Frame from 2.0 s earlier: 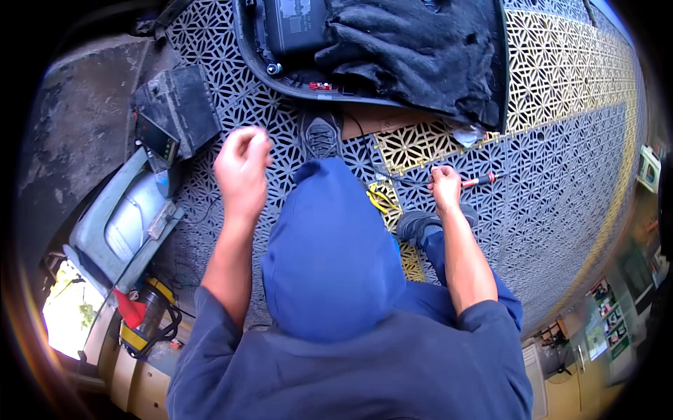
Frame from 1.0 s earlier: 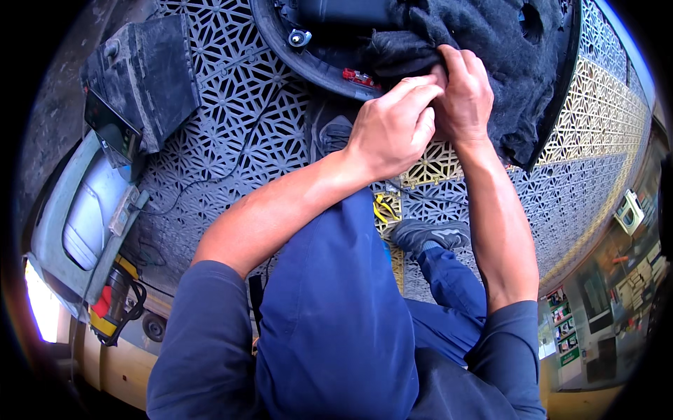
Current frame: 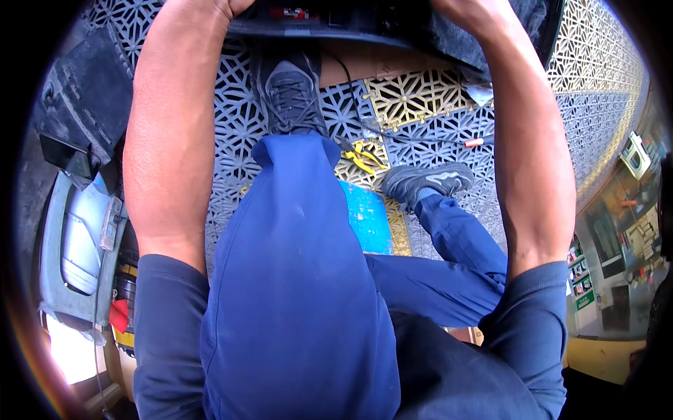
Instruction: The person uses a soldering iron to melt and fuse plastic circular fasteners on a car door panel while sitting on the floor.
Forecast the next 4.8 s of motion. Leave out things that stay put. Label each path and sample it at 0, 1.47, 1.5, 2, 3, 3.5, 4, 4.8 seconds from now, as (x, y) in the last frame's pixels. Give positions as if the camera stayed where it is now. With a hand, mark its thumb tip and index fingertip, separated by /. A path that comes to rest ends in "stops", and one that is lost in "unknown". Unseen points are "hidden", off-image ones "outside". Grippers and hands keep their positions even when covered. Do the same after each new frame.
black car door panel: (373, 23) outside outside outside outside stops
dark felt insulation liner: (452, 26) (472, 19) stops
left hand: outside (216, 33)/(230, 34) (220, 32)/(235, 35) (258, 1)/(262, 7) (179, 126)/(184, 122) (178, 128)/(181, 125) (172, 112)/(173, 108) (339, 82)/(342, 78)
right hand: outside (453, 76)/(435, 69) (455, 72)/(437, 61) (488, 53)/(479, 52) (354, 171)/(356, 169) (327, 169)/(328, 162) (371, 148)/(373, 141) (487, 139)/(480, 151)

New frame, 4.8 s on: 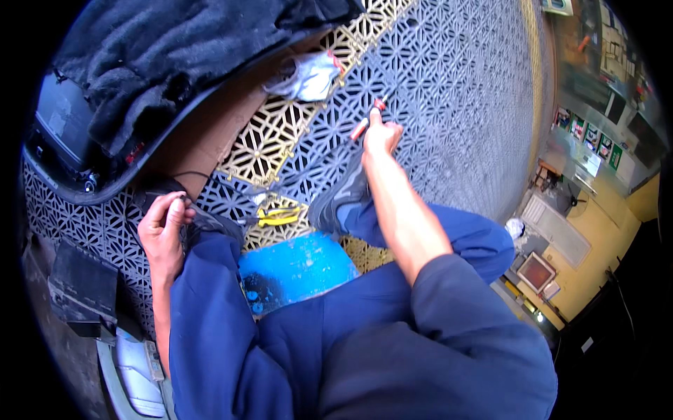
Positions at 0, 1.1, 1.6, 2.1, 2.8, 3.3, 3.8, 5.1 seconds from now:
orange and black soldering iron: (373, 112) (313, 138) (255, 145) (239, 136) (237, 120) (236, 116) (236, 115) (245, 102)
left hand: (178, 201)/(183, 193) (173, 115)/(174, 104) (174, 90)/(171, 78) stops
right hand: (375, 109)/(381, 123) (298, 161)/(302, 148) (257, 169)/(263, 150) (245, 159)/(250, 147) (248, 144)/(257, 135) (246, 140)/(256, 132) (246, 139)/(258, 133) (254, 126)/(266, 116)

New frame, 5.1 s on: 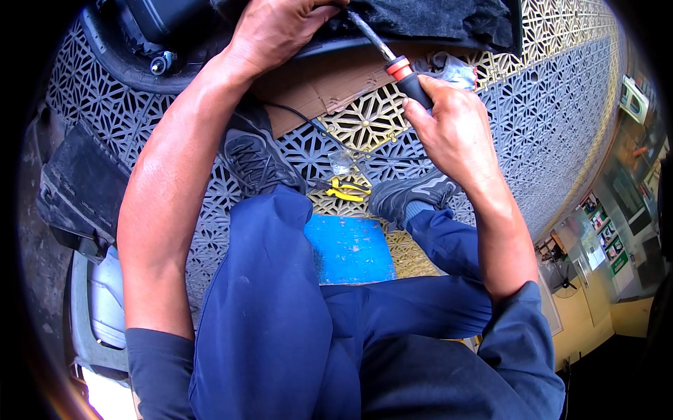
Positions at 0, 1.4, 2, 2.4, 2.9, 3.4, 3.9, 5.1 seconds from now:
right hand: (413, 104)/(425, 101) (417, 102)/(428, 98) (416, 107)/(429, 102) (415, 105)/(427, 101) (410, 108)/(426, 107) (417, 108)/(430, 109) (408, 106)/(423, 107) (399, 108)/(411, 108)

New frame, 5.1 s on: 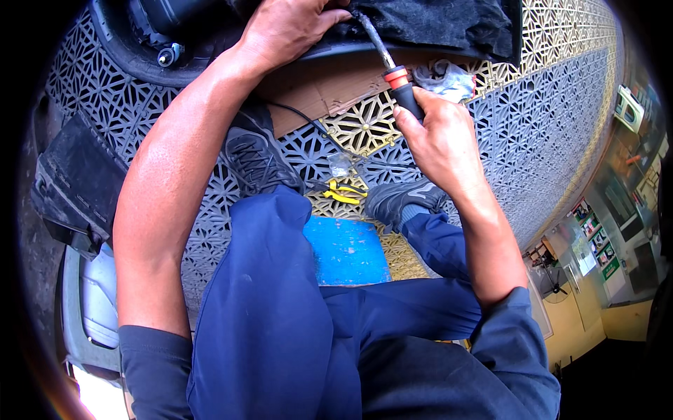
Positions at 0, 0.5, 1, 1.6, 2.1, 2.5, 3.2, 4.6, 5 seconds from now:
orange and black soldering iron: (399, 81) (397, 86) (399, 82) (398, 84) (398, 81) (399, 81) (412, 90) (428, 68) (408, 52)
dark felt insulation liner: (431, 23) (431, 23) (431, 23) (431, 23) (431, 23) (431, 23) (431, 17) (442, 7) outside
left hand: (347, 15)/(342, 4) (347, 16)/(341, 3) (347, 15)/(342, 2) (347, 16)/(342, 3) (348, 15)/(341, 2) (348, 15)/(341, 4) (341, 13)/(339, 4) outside outside
right hand: (402, 113)/(413, 114) (401, 118)/(413, 119) (401, 115)/(414, 116) (401, 117)/(412, 115) (403, 113)/(415, 115) (405, 112)/(416, 115) (413, 127)/(425, 125) (440, 109)/(447, 70) (425, 80)/(428, 53)

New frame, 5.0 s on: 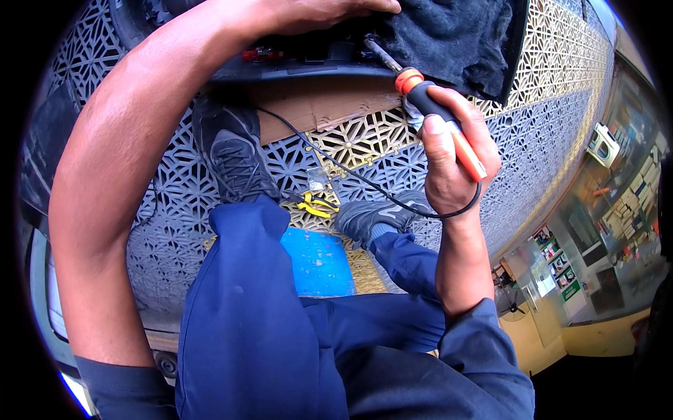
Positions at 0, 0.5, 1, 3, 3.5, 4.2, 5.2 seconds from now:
orange and black soldering iron: (415, 88) (416, 88) (428, 85) (418, 106) (412, 102) stops
left hand: (373, 10)/(396, 3) (373, 9)/(398, 3) (372, 7)/(396, 3) (384, 18)/outside (387, 15)/outside (389, 10)/outside (396, 14)/outside
right hand: (426, 118)/(433, 92) (428, 116)/(433, 91) (452, 106)/(448, 85) (448, 135)/(439, 113) (439, 129)/(432, 108) stops

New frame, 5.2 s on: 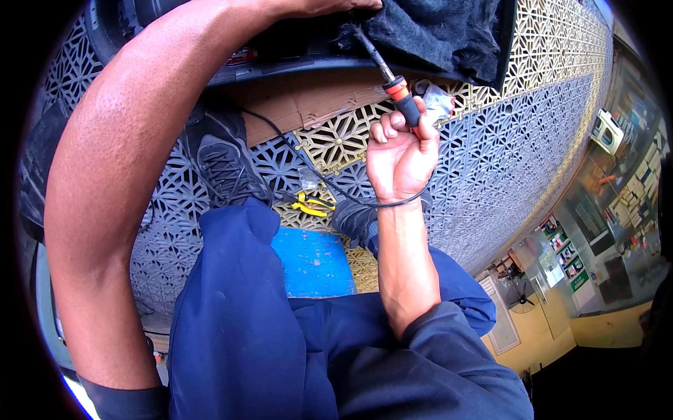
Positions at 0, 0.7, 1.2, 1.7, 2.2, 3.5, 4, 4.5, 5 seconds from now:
orange and black soldering iron: (400, 92) (403, 93) (406, 92) (410, 91) (406, 90) (390, 95) (375, 97) (378, 92) (370, 98)
right hand: (429, 119)/(419, 101) (437, 120)/(425, 98) (442, 120)/(429, 95) (446, 120)/(432, 95) (439, 120)/(427, 94) (400, 135)/(406, 108) (376, 136)/(386, 106) (380, 133)/(392, 102) (375, 139)/(382, 108)

